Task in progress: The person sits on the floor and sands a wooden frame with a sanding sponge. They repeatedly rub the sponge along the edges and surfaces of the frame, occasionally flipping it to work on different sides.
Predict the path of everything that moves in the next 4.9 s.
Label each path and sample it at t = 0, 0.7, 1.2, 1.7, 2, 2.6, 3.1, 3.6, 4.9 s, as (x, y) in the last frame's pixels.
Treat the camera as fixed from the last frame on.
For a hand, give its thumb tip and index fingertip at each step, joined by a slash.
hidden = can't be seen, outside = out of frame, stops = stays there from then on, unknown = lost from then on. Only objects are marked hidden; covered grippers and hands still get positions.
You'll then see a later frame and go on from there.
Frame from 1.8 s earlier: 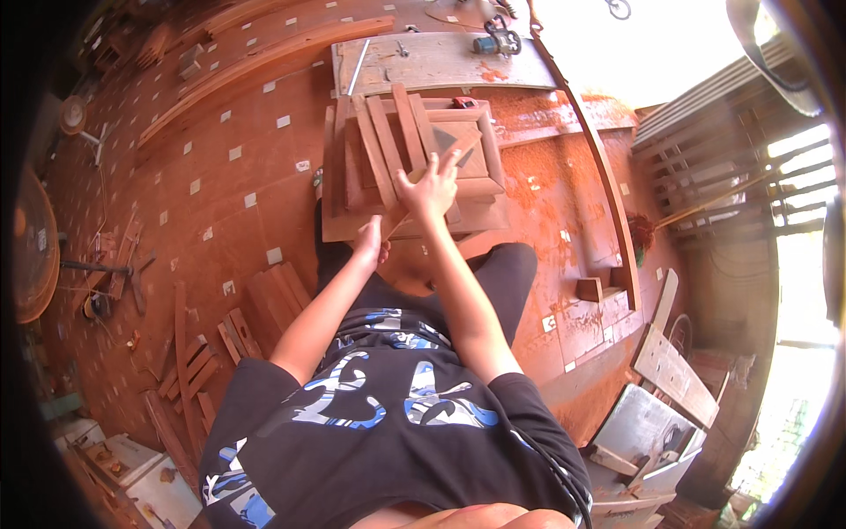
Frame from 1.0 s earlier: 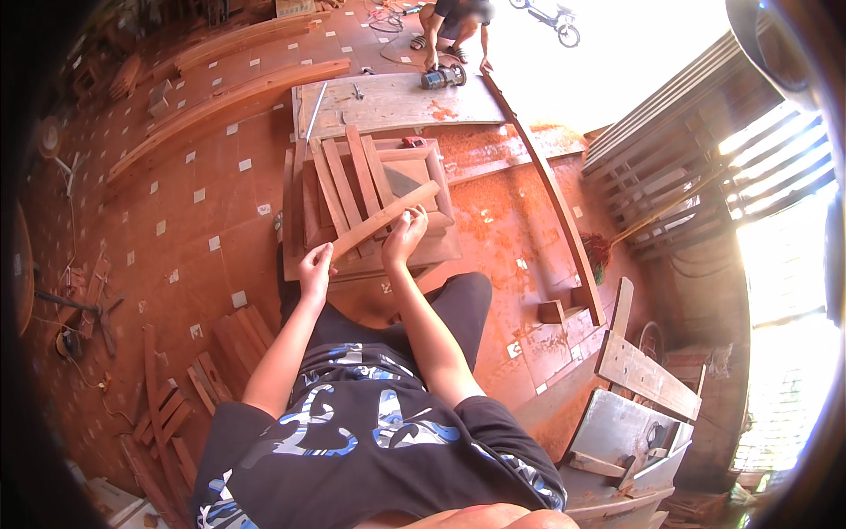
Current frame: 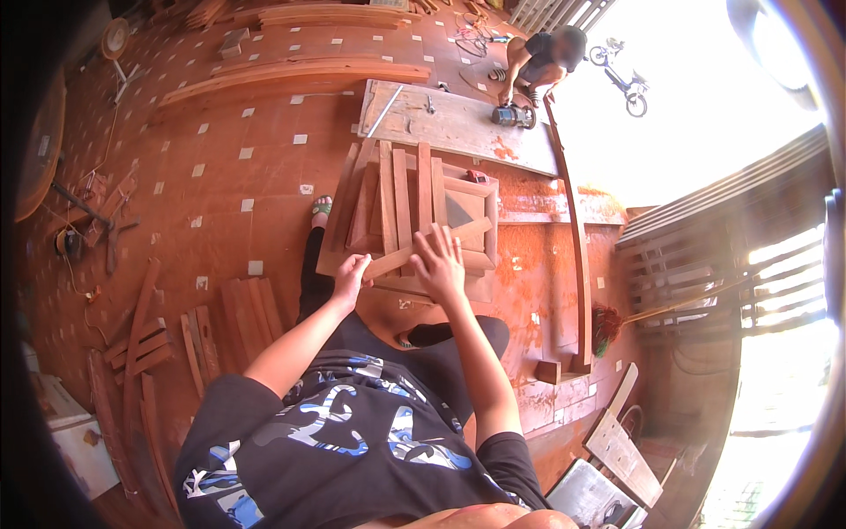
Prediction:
wooden slat: (423, 250) (431, 244) (415, 250) (429, 249) (428, 250) (429, 250) (436, 247) stops
round sanding disc: hidden (413, 265) (473, 240) (468, 241) (465, 241) (460, 241) (427, 255) (392, 269) (480, 233)
left hand: (363, 250)/(372, 264) (372, 255)/(383, 266) (361, 247)/(375, 262) (356, 246)/(378, 262) (366, 252)/(376, 263) (361, 246)/(372, 259) (358, 250)/(362, 265) (373, 256)/(379, 262) (379, 257)/(384, 259)
right hand: (412, 255)/(418, 232) (400, 269)/(411, 241) (462, 242)/(480, 228) (366, 264)/(375, 238) (435, 237)/(446, 220) (446, 238)/(462, 224) (363, 264)/(379, 237) (382, 285)/(385, 250) (468, 243)/(464, 229)

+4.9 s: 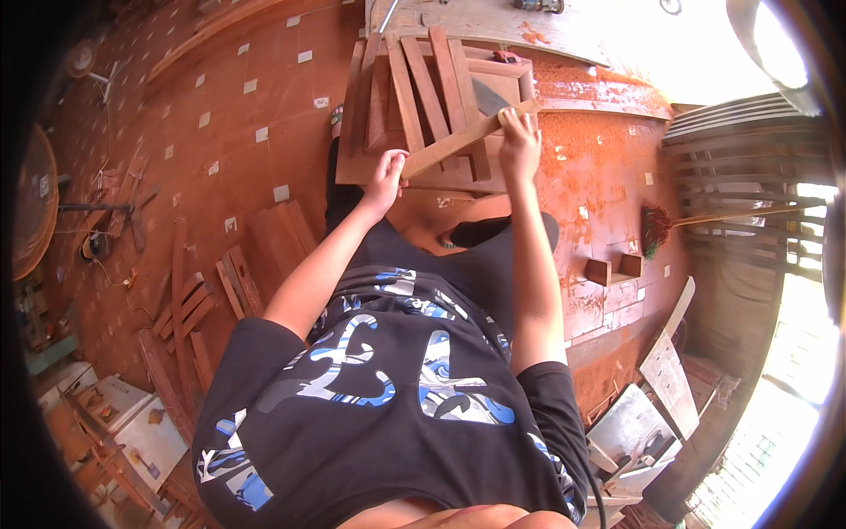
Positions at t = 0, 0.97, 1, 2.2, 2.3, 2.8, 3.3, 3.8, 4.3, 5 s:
round sanding disc: (514, 116) (519, 114) (521, 113) (502, 114) (503, 116) (508, 126) (526, 126) (536, 120) (470, 139) (461, 176)
left hand: (401, 156)/(409, 158) (393, 159)/(403, 164) (393, 158)/(404, 163) (384, 153)/(397, 161) (385, 153)/(397, 161) (381, 152)/(391, 161) (384, 155)/(391, 160) (382, 155)/(389, 160) stops
right hand: (502, 128)/(495, 113) (511, 123)/(505, 105) (510, 124)/(504, 105) (492, 130)/(485, 111) (452, 155)/(440, 132) (499, 140)/(494, 120) (518, 139)/(513, 121) (523, 132)/(517, 112) (484, 138)/(474, 147) (478, 166)/(475, 148)

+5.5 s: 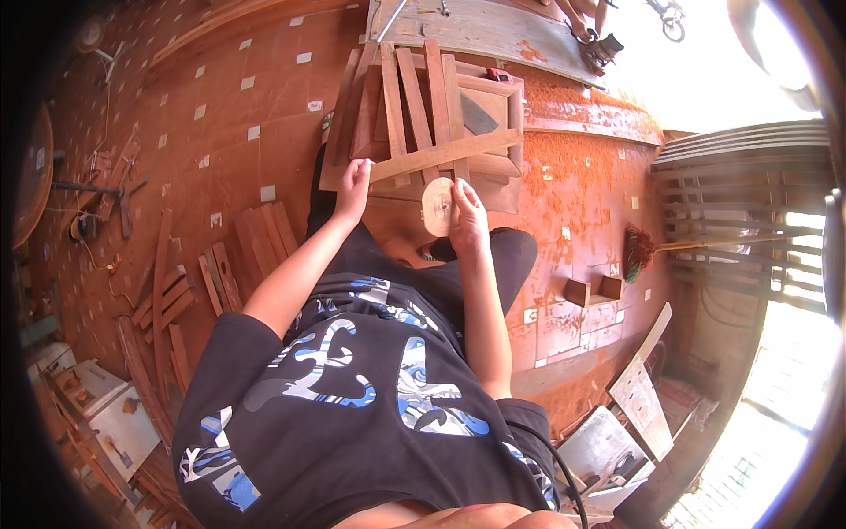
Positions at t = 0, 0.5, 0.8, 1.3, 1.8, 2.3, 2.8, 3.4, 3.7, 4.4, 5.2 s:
round sanding disc: (442, 206) (424, 210) (421, 209) (417, 205) (417, 202) (413, 207) (407, 209) (411, 174) (454, 146) (432, 159) (490, 158)
left hand: (365, 160)/(374, 167) (412, 179)/(407, 173) (414, 187)/(412, 189) (408, 179)/(407, 194) (390, 165)/(394, 179) (415, 191)/(406, 178) (396, 177)/(393, 179) (360, 162)/(386, 188) (364, 160)/(385, 185) (357, 160)/(374, 179) (369, 164)/(370, 155)
right hand: (455, 184)/(452, 178) (442, 190)/(449, 178) (441, 189)/(444, 178) (428, 197)/(416, 192) (430, 195)/(419, 190) (424, 198)/(415, 195) (419, 199)/(411, 200) (408, 192)/(408, 171) (457, 165)/(449, 150) (433, 181)/(427, 160) (474, 177)/(484, 156)

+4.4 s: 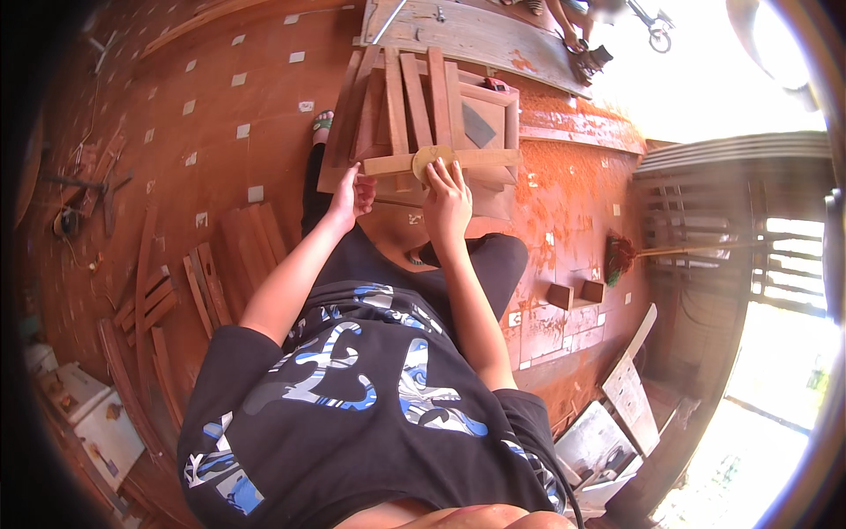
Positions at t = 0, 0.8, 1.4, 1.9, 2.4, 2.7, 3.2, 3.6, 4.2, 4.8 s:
wooden slat: (440, 161) (444, 170) (439, 174) (441, 175) (442, 172) (442, 172) (443, 173) (450, 173) (437, 176) (398, 157)
round sanding disc: (434, 165) (489, 166) (459, 163) (493, 165) (512, 208) (509, 209) stops
left hand: (355, 163)/(371, 183) (370, 167)/(370, 158) (361, 163)/(368, 163) (376, 168)/(372, 157) (447, 196)/(460, 168) (430, 193)/(449, 169) (353, 192)/(373, 166) (375, 199)/(390, 171) (464, 185)/(484, 169) (415, 123)/(415, 100)
right hand: (433, 187)/(429, 166) (472, 184)/(483, 164) (452, 187)/(449, 165) (485, 189)/(489, 171) (519, 213)/(516, 204) (521, 217)/(520, 209) (517, 222)/(511, 212) stops

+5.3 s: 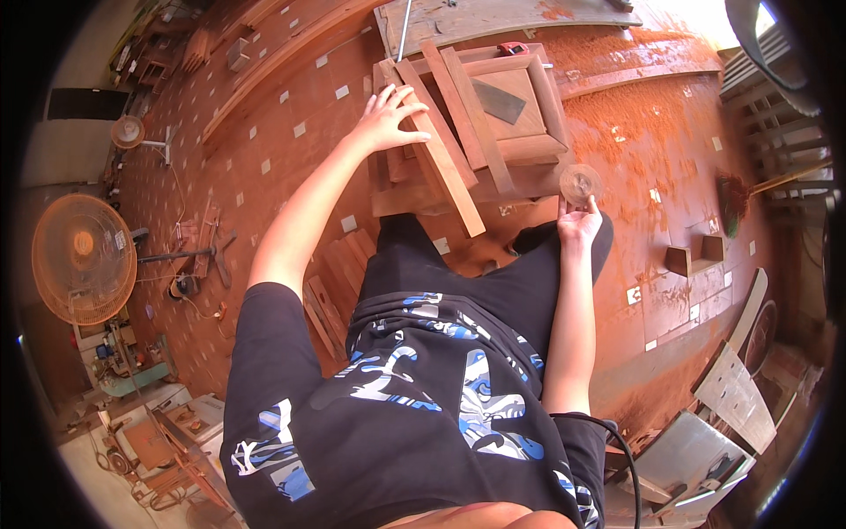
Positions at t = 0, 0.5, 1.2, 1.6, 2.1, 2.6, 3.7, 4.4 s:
wooden slat: (443, 156) (439, 163) (436, 197) (460, 171) (470, 178) (480, 176) stops
round sanding disc: (579, 184) (578, 184) (581, 175) (600, 162) (474, 157) (456, 181) (511, 143) (463, 190)
left hand: (426, 140)/(424, 110) (387, 116)/(410, 107) (381, 208)/(377, 185) (410, 217)/(399, 202) (440, 211)/(427, 205) (442, 216)/(431, 212) (440, 218)/(430, 215) (439, 222)/(430, 217)
right hand: (592, 195)/(586, 186) (590, 193)/(584, 186) (599, 183)/(594, 171) (609, 180)/(611, 160) (486, 173)/(469, 153) (477, 193)/(458, 179) (513, 164)/(497, 145) (480, 210)/(461, 188)

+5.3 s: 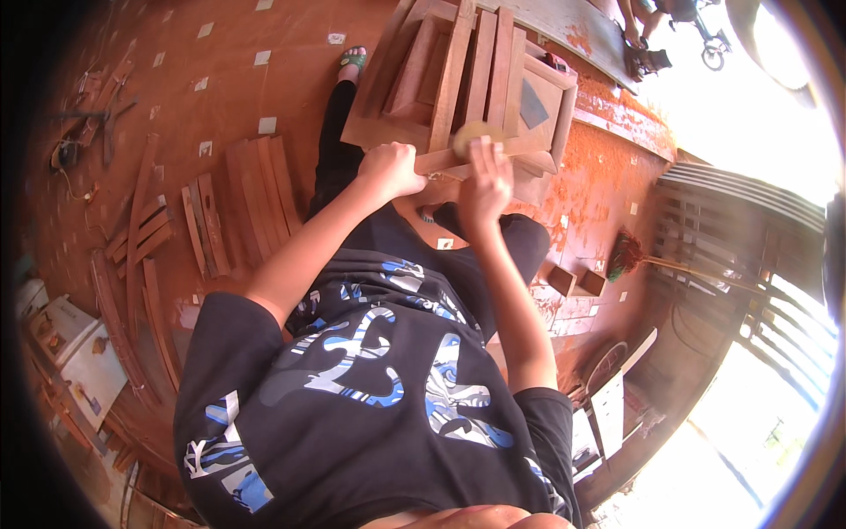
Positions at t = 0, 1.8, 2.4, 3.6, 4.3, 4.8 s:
wooden slat: (473, 152) (465, 159) (473, 153) (459, 134) (441, 139) (443, 138)
round sanding disc: (477, 143) (489, 159) (504, 168) (543, 171) (487, 129) (495, 116)
left hand: (419, 177)/(405, 165) (421, 184)/(403, 174) (425, 176)/(407, 165) (412, 167)/(398, 137) stops
right hand: (477, 170)/(477, 141) (472, 166)/(493, 136) (507, 161)/(504, 149) (532, 172)/(550, 159) (490, 142)/(496, 117) (493, 129)/(502, 107)

